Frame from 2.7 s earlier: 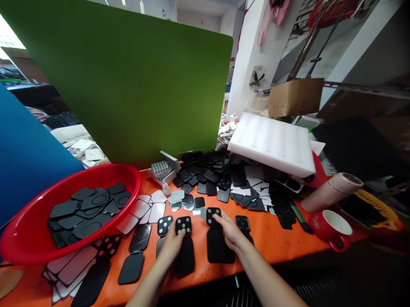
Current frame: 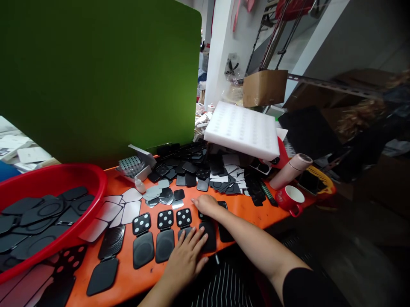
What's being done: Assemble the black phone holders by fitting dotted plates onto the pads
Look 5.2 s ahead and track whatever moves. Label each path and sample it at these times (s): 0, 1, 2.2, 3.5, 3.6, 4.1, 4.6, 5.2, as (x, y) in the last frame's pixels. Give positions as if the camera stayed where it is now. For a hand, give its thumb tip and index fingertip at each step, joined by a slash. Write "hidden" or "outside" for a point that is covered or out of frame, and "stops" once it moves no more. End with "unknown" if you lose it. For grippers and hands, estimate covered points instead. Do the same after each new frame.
black hinged holder with dotted plate: (64, 277) (64, 277) (64, 277) (59, 295) (75, 295) (150, 270) (162, 274) (168, 266)
black hinged holder with dark plate: (224, 222) (224, 222) (205, 238) (200, 257) (199, 259) (186, 265) (209, 244) (221, 222)
left hand: (205, 258)/(209, 236) (229, 265)/(229, 235) (211, 243)/(213, 240) (71, 285)/(76, 277) (86, 286)/(91, 272) (147, 257)/(161, 251) (162, 257)/(177, 254) (170, 254)/(177, 247)
right hand: (192, 198)/(198, 205) (212, 202)/(216, 202) (197, 211)/(198, 221) (196, 237)/(191, 235) (195, 235)/(187, 242) (202, 227)/(177, 247) (216, 219)/(200, 231) (229, 236)/(226, 236)

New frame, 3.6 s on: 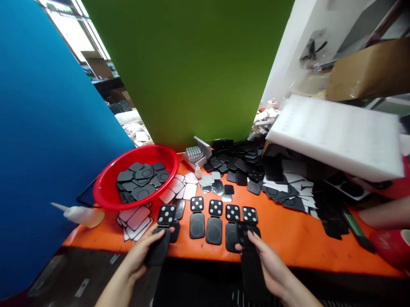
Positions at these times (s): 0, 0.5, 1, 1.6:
black hinged holder with dotted plate: (161, 234) (210, 243) (220, 253) (225, 249)
black hinged holder with dark plate: (252, 258) (242, 257) (264, 249) (278, 233)
left hand: (167, 231)/(168, 223) (206, 232)/(216, 232) (219, 238)/(229, 242) (225, 240)/(229, 236)
right hand: (249, 233)/(240, 237) (259, 229)/(235, 237) (275, 227)/(255, 231) (288, 253)/(283, 250)

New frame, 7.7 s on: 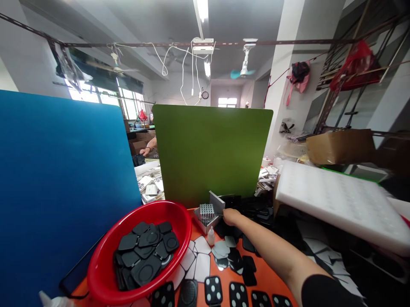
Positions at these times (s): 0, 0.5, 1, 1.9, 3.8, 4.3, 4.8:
thin silver metal rod: hidden (225, 211) (274, 302) outside outside outside outside
right hand: (223, 219)/(223, 219) (231, 216)/(231, 219) (267, 276)/(259, 288) outside (322, 298)/(302, 306) (299, 306)/outside outside

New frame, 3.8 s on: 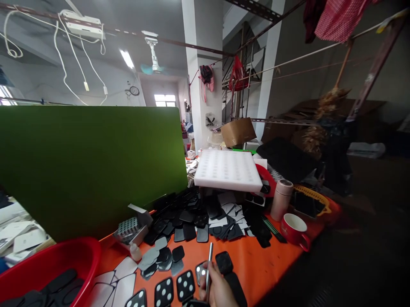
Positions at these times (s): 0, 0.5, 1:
thin silver metal rod: (209, 271) (197, 283) outside
right hand: (209, 254)/(200, 270) (193, 274)/(189, 304) (217, 265)/(206, 284)

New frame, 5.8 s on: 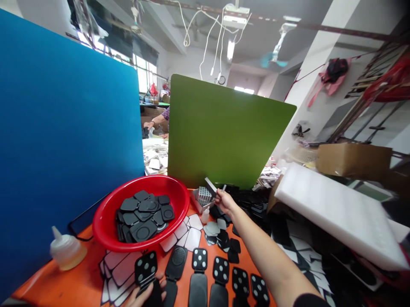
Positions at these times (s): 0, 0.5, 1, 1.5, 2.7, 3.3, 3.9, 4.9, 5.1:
black hinged holder with dotted plate: hidden (159, 295) outside outside outside outside outside outside outside
thin silver metal rod: (221, 194) (231, 226) (261, 281) (274, 283) (278, 284) (271, 279) (276, 284) (263, 293) (258, 293)
right hand: (217, 189)/(218, 195) (234, 215)/(227, 221) (251, 276)/(258, 292) (266, 276)/(270, 292) (268, 273)/(266, 287) (264, 272)/(265, 288) (265, 276)/(269, 292) (254, 286)/(258, 300) (249, 291)/(253, 303)

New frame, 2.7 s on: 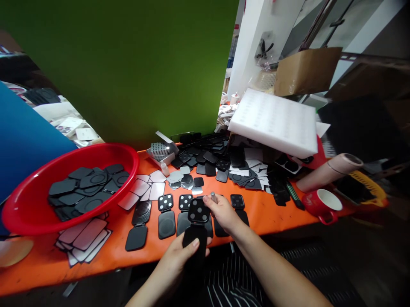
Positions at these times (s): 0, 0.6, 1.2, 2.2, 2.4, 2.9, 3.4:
black hinged holder with dotted plate: (196, 230) (194, 232) (195, 232) (186, 243) (180, 244) (181, 246) (138, 248)
plain black hinged holder: (139, 225) (139, 225) (139, 225) (139, 225) (139, 225) (141, 225) (104, 237)
thin silver metal rod: (215, 200) (210, 198) (214, 200) (205, 209) (202, 210) (201, 214) (165, 217)
left hand: (200, 237)/(204, 229) (199, 240)/(203, 232) (198, 239)/(203, 232) (188, 247)/(192, 234) (184, 250)/(188, 241) (143, 236)/(131, 222) (105, 243)/(107, 238)
right hand: (205, 196)/(206, 205) (202, 196)/(207, 205) (205, 199)/(210, 207) (196, 209)/(202, 215) (193, 212)/(199, 218) (192, 214)/(199, 220) (158, 222)/(158, 227)

